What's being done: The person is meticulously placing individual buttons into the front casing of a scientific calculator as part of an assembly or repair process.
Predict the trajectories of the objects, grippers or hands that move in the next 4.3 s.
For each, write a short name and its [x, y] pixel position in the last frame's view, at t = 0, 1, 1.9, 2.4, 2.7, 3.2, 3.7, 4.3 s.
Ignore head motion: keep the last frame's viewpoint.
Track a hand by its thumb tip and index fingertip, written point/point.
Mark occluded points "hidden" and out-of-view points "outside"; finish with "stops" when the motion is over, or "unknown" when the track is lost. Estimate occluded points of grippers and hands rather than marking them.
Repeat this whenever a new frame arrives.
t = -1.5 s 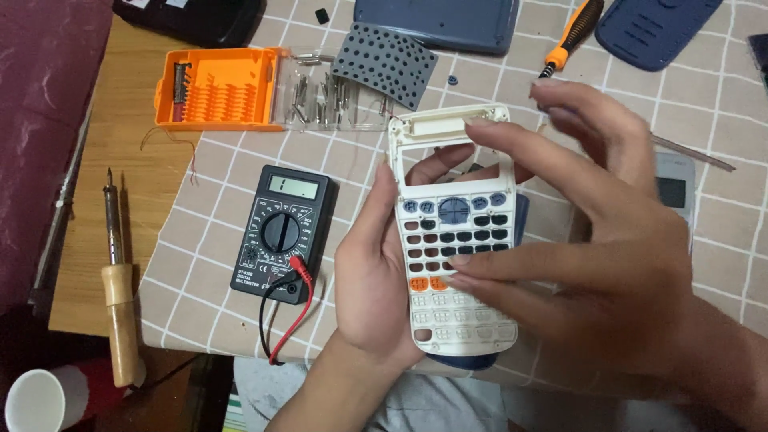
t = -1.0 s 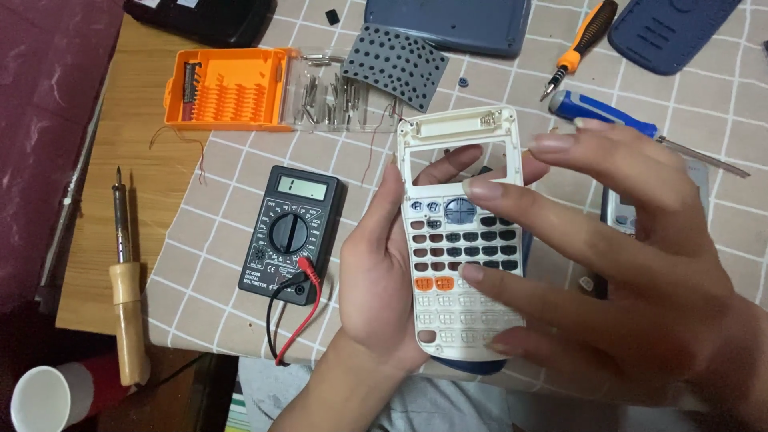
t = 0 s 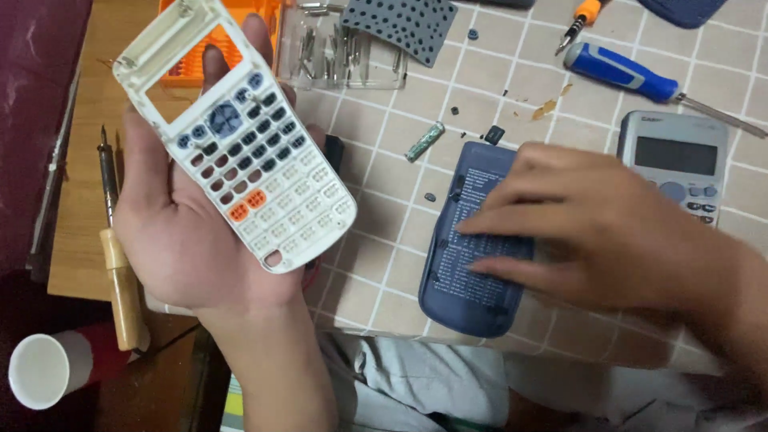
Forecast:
white calculator front casing: [240, 144] [442, 192] [485, 249] [470, 268] [471, 281] [296, 285] [308, 295] [403, 305]
small black calculator button: hidden hidden hidden hidden hidden hidden [495, 319] [505, 276]
left hand: [130, 124]/[181, 31] [359, 137]/[436, 88] [411, 194]/[482, 175] [397, 213]/[471, 196] [401, 224]/[472, 213] [206, 254]/[266, 173] [211, 271]/[261, 199] [313, 260]/[398, 211]
right hand: [492, 270]/[468, 235] [548, 192]/[568, 160] [495, 318]/[488, 283] [493, 381]/[470, 308] [487, 411]/[470, 328] [609, 300]/[609, 294] [485, 331]/[493, 322] [514, 285]/[520, 278]

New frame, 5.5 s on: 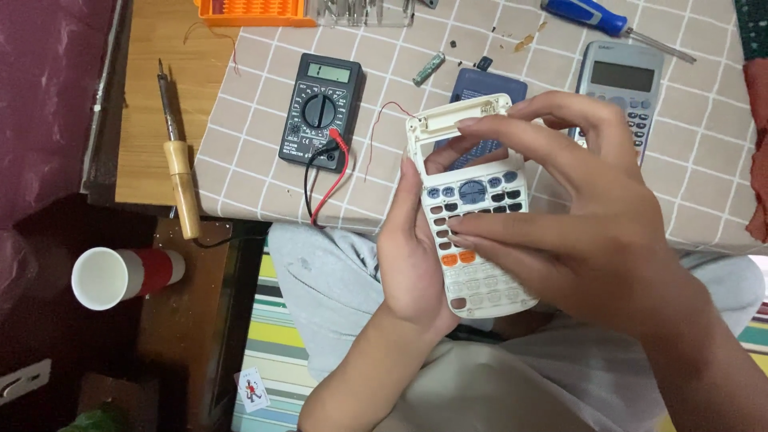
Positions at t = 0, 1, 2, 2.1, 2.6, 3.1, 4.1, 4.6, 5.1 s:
white calculator front casing: [473, 209] [467, 205] [349, 200] [353, 200] [393, 203] [400, 207] [433, 212] [441, 211] [446, 211]
small black calculator button: hidden hidden [496, 185] [494, 190] [486, 183] [477, 177] [543, 212] [511, 227] [515, 219]
left hand: [401, 163]/[471, 139] [398, 158]/[466, 137] [286, 176]/[334, 138] [286, 176]/[348, 137] [333, 171]/[384, 143] [337, 172]/[394, 136] [367, 170]/[432, 135] [374, 167]/[441, 137] [383, 167]/[449, 138]
right hand: [462, 249]/[456, 232] [489, 321]/[464, 236] [504, 199]/[505, 183] [502, 200]/[505, 189] [483, 194]/[498, 186] [492, 192]/[485, 178] [556, 218]/[550, 198] [514, 246]/[530, 168] [507, 245]/[526, 214]

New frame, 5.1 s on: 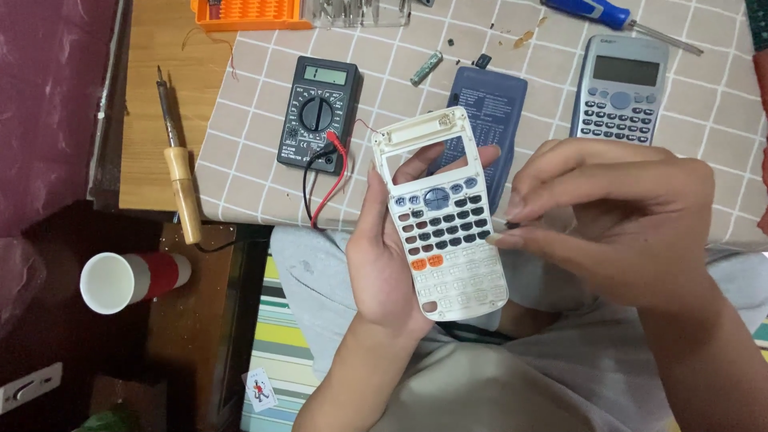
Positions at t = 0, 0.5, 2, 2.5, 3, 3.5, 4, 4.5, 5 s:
white calculator front casing: [442, 216] [454, 218] [476, 218] [477, 208] [436, 197] [330, 193] [363, 194] [399, 195] [432, 201]
small black calculator button: [512, 224] [495, 222] [450, 248] hidden hidden hidden hidden hidden hidden
small black calculator button: hidden hidden hidden hidden hidden [465, 127] [465, 128] [512, 143] [518, 203]
left hand: [376, 173]/[443, 140] [386, 174]/[450, 142] [408, 168]/[477, 152] [414, 156]/[481, 140] [371, 153]/[437, 109] [259, 176]/[313, 128] [295, 169]/[350, 128] [325, 159]/[390, 125] [363, 160]/[430, 125]
right hand: [504, 250]/[523, 220] [495, 240]/[519, 219] [477, 264]/[459, 259] [479, 276]/[461, 261] [671, 68]/[605, 106] [467, 135]/[468, 119] [471, 134]/[473, 123] [510, 164]/[522, 136] [511, 226]/[533, 195]

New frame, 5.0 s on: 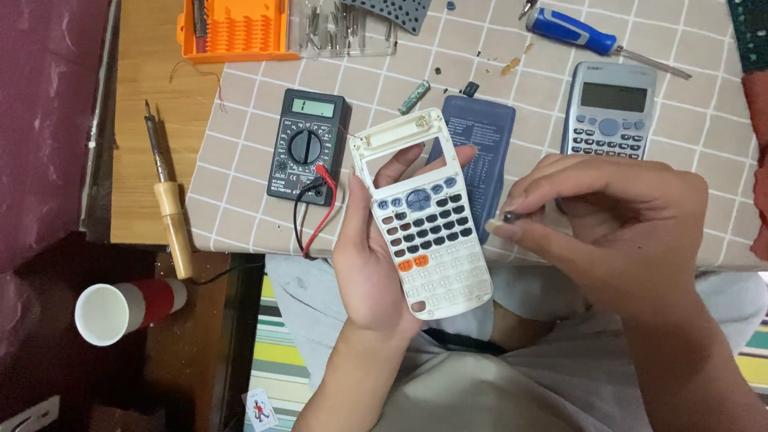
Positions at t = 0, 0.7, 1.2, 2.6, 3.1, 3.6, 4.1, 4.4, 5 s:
white calculator front casing: [424, 216] [443, 216] [448, 214] [444, 209] [439, 209] [440, 211] [438, 207] [431, 204] [444, 207]
small black calculator button: [509, 217] [475, 217] [436, 249] hidden hidden [417, 245] [420, 239] [417, 238] hidden
left hand: [354, 177]/[419, 140] [372, 175]/[440, 144] [380, 175]/[451, 150] [377, 173]/[442, 139] [368, 174]/[436, 145] [365, 175]/[429, 139] [363, 176]/[425, 137] [355, 176]/[411, 132] [368, 171]/[437, 137]
right hand: [503, 239]/[524, 210] [487, 239]/[482, 214] [456, 275]/[450, 254] [437, 279]/[421, 262] [431, 300]/[417, 262] [411, 324]/[412, 255] [394, 337]/[410, 252] [400, 339]/[411, 253] [438, 289]/[416, 251]

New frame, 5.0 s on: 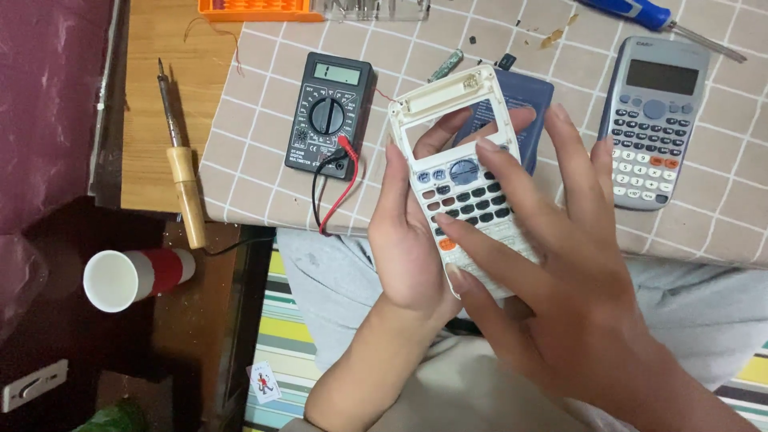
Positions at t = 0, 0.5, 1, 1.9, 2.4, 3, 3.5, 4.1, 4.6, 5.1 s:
small black calculator button: hidden hidden [441, 232] [440, 232] [443, 231] [462, 227] [463, 239] [463, 241] [464, 242] [469, 231]
right hand: [460, 275]/[441, 234] [459, 255]/[452, 245] [460, 258]/[467, 253] [452, 246]/[456, 244] [456, 251]/[468, 240] [480, 230]/[492, 228] [513, 260]/[484, 229] [468, 331]/[464, 244] [490, 258]/[483, 251] [475, 246]/[491, 231]

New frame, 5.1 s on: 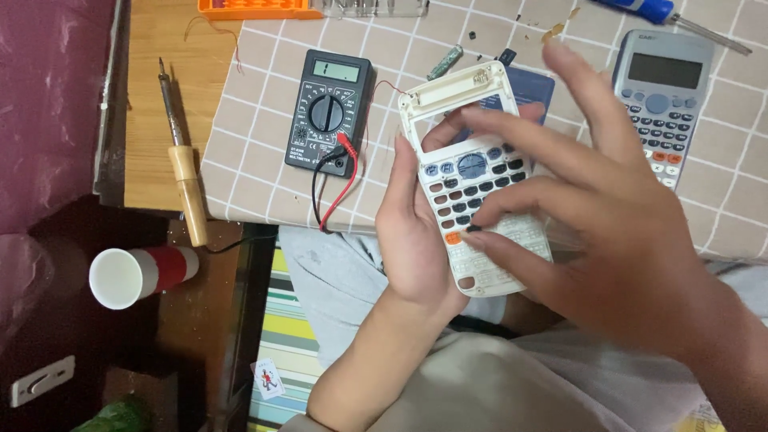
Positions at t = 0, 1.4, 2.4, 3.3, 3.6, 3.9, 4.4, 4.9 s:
white calculator front casing: [475, 184] [470, 177] [313, 157] [440, 183] [479, 193] [478, 190] [486, 190] [473, 181]
small black calculator button: [473, 228] hidden [303, 201] [415, 223] [450, 234] [448, 232] [444, 229] [441, 225]
small black calculator button: hidden hidden hidden [523, 181] [463, 225] [466, 227] [474, 216] [462, 208]
left hand: [399, 142]/[472, 108] [395, 138]/[470, 107] [234, 141]/[298, 95] [372, 141]/[439, 100] [412, 145]/[487, 121] [407, 146]/[481, 119] [412, 146]/[480, 120] [395, 135]/[470, 105]
right hand: [478, 243]/[495, 228] [432, 309]/[446, 208] [459, 203]/[452, 182] [528, 195]/[538, 168] [484, 244]/[471, 227] [475, 242]/[480, 221] [478, 254]/[481, 223] [485, 286]/[480, 218]

